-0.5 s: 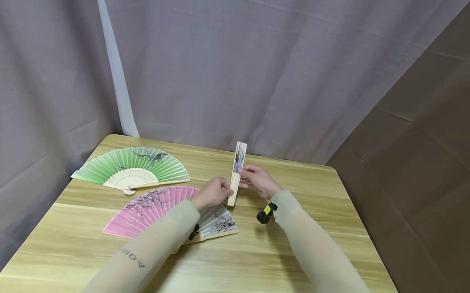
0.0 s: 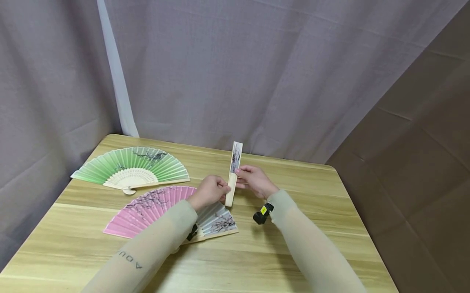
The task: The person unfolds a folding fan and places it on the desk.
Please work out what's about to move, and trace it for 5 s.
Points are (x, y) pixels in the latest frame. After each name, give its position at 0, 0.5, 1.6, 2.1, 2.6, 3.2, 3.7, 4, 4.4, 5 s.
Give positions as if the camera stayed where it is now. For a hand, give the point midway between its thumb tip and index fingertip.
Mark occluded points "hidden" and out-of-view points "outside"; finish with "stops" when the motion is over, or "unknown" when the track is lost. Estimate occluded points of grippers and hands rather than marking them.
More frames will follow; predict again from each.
white folding fan with flowers and birds: (234, 171) (232, 171) (232, 166) (230, 166) (229, 165) (228, 163) (227, 161) (226, 160) (225, 158) (224, 156)
left hand: (237, 190) (236, 189) (236, 189) (233, 188) (233, 186) (232, 185) (231, 183) (231, 181) (231, 179) (230, 177)
right hand: (242, 171) (241, 170) (244, 169) (245, 169) (246, 170) (250, 169) (251, 169) (252, 168) stops

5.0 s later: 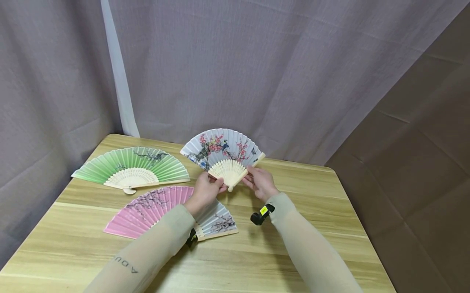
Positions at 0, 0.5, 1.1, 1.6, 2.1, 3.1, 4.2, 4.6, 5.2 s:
white folding fan with flowers and birds: (225, 156) (226, 157) (226, 155) (225, 156) (225, 155) (223, 157) (254, 170) (252, 170) (247, 175)
left hand: (230, 177) (229, 175) (227, 173) (225, 175) (224, 176) (220, 176) (224, 186) (221, 178) (213, 182)
right hand: (254, 167) (256, 167) (258, 167) (258, 167) (259, 169) (259, 172) (286, 185) (282, 185) (280, 188)

